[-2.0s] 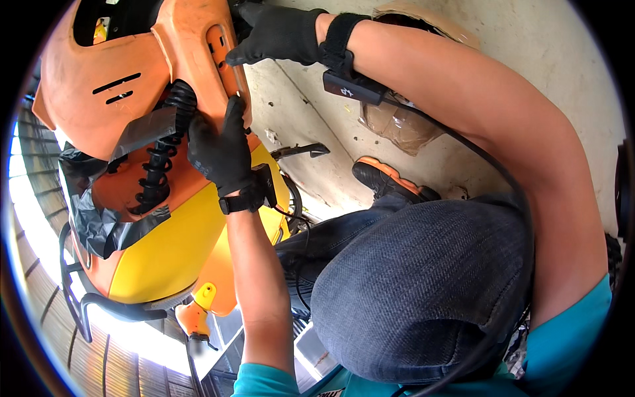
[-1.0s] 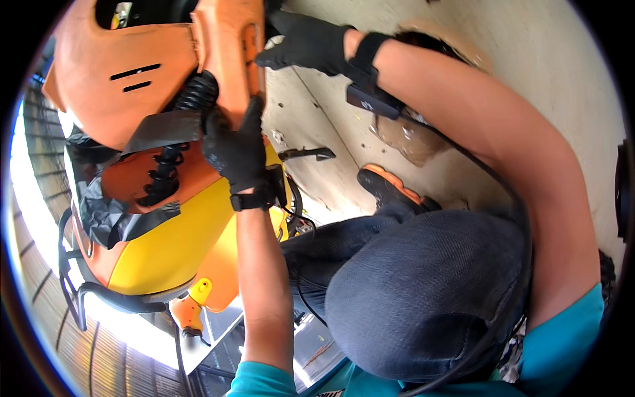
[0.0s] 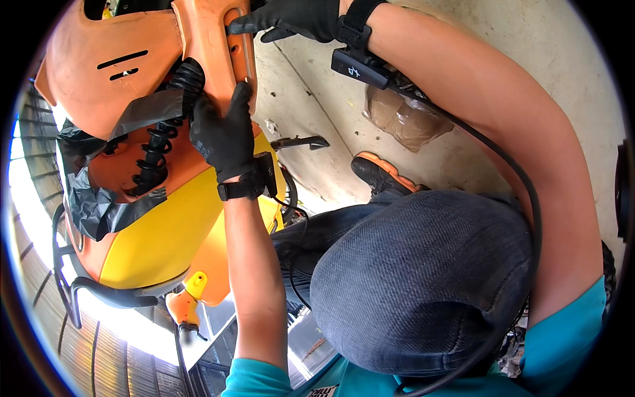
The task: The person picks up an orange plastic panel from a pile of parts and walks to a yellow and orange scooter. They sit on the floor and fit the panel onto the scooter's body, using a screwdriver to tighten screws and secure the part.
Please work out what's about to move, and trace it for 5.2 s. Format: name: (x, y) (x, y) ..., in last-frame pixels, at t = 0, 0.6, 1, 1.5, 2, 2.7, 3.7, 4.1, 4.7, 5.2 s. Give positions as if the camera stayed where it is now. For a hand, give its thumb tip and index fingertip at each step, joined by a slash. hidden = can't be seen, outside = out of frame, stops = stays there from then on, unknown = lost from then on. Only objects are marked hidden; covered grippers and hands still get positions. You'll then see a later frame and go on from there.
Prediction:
orange plastic panel: (220, 42) (219, 43) (216, 38) (210, 38) (219, 38) (222, 47) (219, 47) (221, 38) (297, 124) (340, 95)
cardboard box of screws: (412, 104) (412, 104) (412, 104) (412, 104) (412, 104) (412, 104) (412, 104) (412, 104) (412, 104) (427, 74)
left hand: (247, 84)/(218, 103) (249, 85)/(217, 101) (253, 90)/(223, 101) (250, 89)/(212, 90) (250, 88)/(223, 108) (247, 88)/(217, 102) (247, 89)/(219, 109) (248, 85)/(220, 107) (298, 164)/(277, 148) (345, 121)/(331, 108)
right hand: (229, 28)/(229, 8) (234, 29)/(230, 4) (240, 37)/(238, 11) (239, 37)/(237, 12) (236, 32)/(235, 5) (231, 26)/(224, 11) (230, 24)/(228, 6) (233, 19)/(226, 0) (380, 66)/(369, 24) (485, 47)/(465, 11)

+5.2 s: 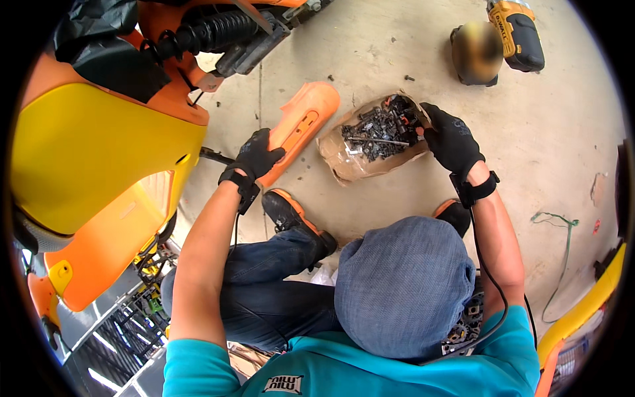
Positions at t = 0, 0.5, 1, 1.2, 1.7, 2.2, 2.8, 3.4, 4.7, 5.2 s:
thin metal screwdriver bit: (377, 141) (377, 141) (393, 146) (370, 123) (305, 54) (292, 47) (291, 42) (283, 49) (289, 43) (296, 47)
left hand: (283, 153)/(271, 138) (291, 141)/(281, 123) (289, 109)/(285, 106) (263, 73)/(253, 62) (262, 60)/(257, 50) (261, 58)/(257, 52) (261, 59)/(257, 51) (261, 54)/(256, 54) (265, 52)/(257, 50) (262, 54)/(261, 51)
right hand: (427, 130)/(424, 106) (399, 142)/(394, 133) (411, 161)/(401, 149) (389, 145)/(392, 144) (322, 67)/(327, 66) (298, 56)/(298, 57) (295, 52)/(293, 57) (291, 58)/(285, 64) (283, 47)/(294, 68) (298, 60)/(296, 67)

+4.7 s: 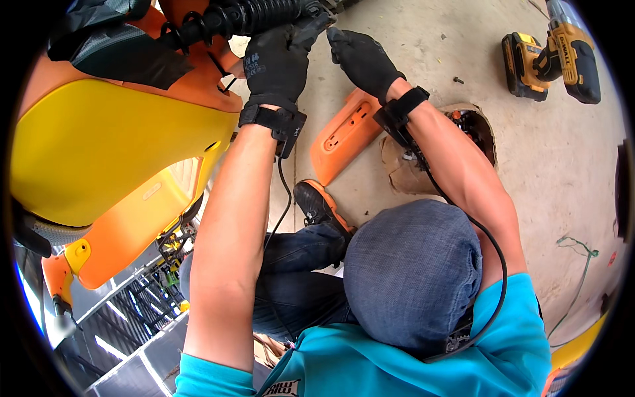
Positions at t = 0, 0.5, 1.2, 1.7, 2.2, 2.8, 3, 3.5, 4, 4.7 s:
thin metal screwdriver bit: (331, 30) (340, 34) (362, 87) (362, 108) (365, 131) (370, 146) (367, 149) (361, 153) (371, 150) (415, 146)
left hand: (307, 38)/(298, 36) (304, 40)/(302, 37) (342, 85)/(346, 80) (326, 92)/(334, 91) (327, 100)/(349, 102) (336, 114)/(362, 121) (333, 113)/(359, 124) (330, 115)/(357, 128) (339, 119)/(364, 130) (369, 130)/(381, 135)
right hand: (327, 35)/(338, 58) (342, 49)/(339, 56) (365, 98)/(363, 99) (373, 120)/(370, 117) (386, 145)/(381, 142) (383, 159)/(390, 164) (382, 161)/(388, 164) (379, 166)/(388, 167) (389, 158)/(391, 153) (445, 139)/(433, 122)

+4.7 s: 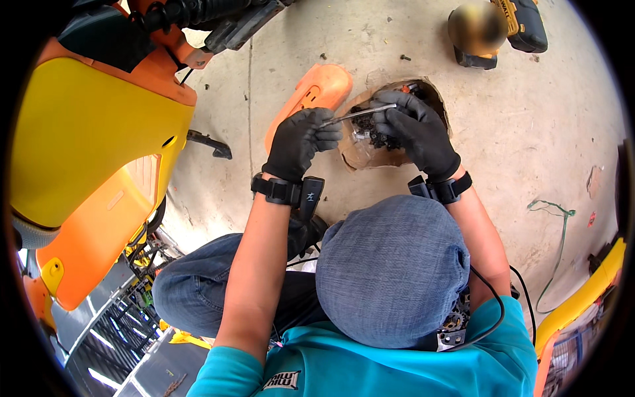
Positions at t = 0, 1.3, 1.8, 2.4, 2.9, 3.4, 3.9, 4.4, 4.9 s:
orange plastic panel: (310, 100) (310, 100) (310, 100) (310, 100) (310, 100) (310, 100) (302, 105) (286, 88) (232, 37)
thin metal screwdriver bit: (361, 113) hidden (376, 109) (376, 109) (376, 109) (376, 109) (376, 109) (376, 109) hidden
left hand: (318, 110)/(331, 115) (333, 120)/(335, 130) (304, 101)/(310, 99) (241, 27)/(262, 17) (245, 23)/(272, 14) (295, 76)/(282, 70) (312, 141)/(281, 103) (305, 128)/(274, 88) (289, 88)/(258, 47)
right hand: (394, 110)/(381, 97) (445, 124)/(455, 107) (448, 95)/(445, 81) (441, 73)/(442, 62) (395, 88)/(394, 78) (388, 80)/(387, 71) (404, 87)/(402, 78) (396, 85)/(394, 76) (319, 27)/(344, 15)

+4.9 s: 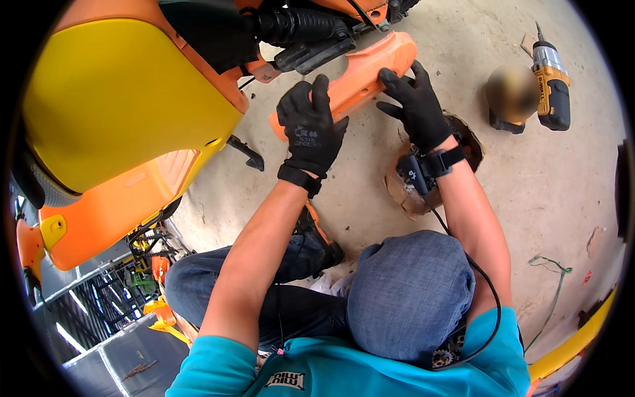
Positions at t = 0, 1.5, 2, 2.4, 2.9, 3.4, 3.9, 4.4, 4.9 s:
orange plastic panel: (349, 84) (324, 50) (354, 41) (402, 38) (413, 44) (409, 65) (420, 55) (425, 55) (433, 51)
left hand: (341, 121)/(326, 77) (270, 92)/(279, 92) (262, 75)/(285, 68) (265, 71)/(288, 65) (265, 71)/(287, 70) (274, 72)/(271, 76) (277, 64)/(257, 69) (274, 65)/(270, 73) (276, 66)/(271, 74)
right hand: (385, 74)/(403, 63) (372, 34)/(384, 21) (370, 28)/(388, 11) (386, 19)/(394, 2) (384, 15)/(384, 2) (383, 13)/outside (389, 14)/outside (383, 13)/outside (392, 12)/outside

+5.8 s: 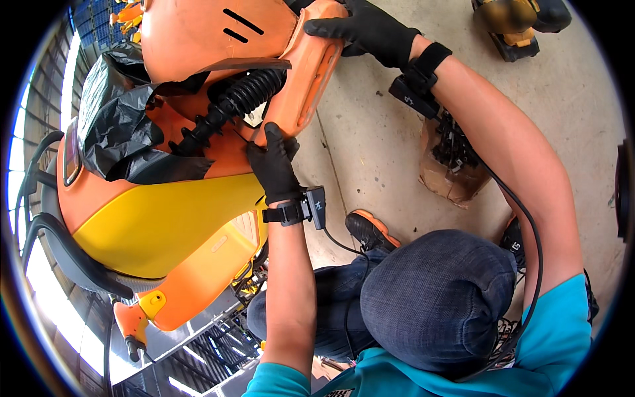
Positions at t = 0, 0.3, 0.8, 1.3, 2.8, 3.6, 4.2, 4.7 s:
orange plastic panel: (307, 72) (307, 74) (306, 75) (309, 77) (295, 75) (287, 73) (293, 74) (304, 63)
left hand: (267, 125)/(273, 129) (268, 124)/(272, 129) (268, 125)/(269, 131) (266, 128)/(268, 137) (288, 128)/(252, 122) (293, 105)/(262, 104) (296, 107)/(266, 105) (303, 104)/(269, 103)
right hand: (308, 23)/(311, 2) (307, 21)/(314, 5) (305, 23)/(311, 5) (305, 33)/(319, 16) (283, 42)/(313, 9) (282, 27)/(286, 13) (288, 29)/outside (306, 26)/(337, 3)

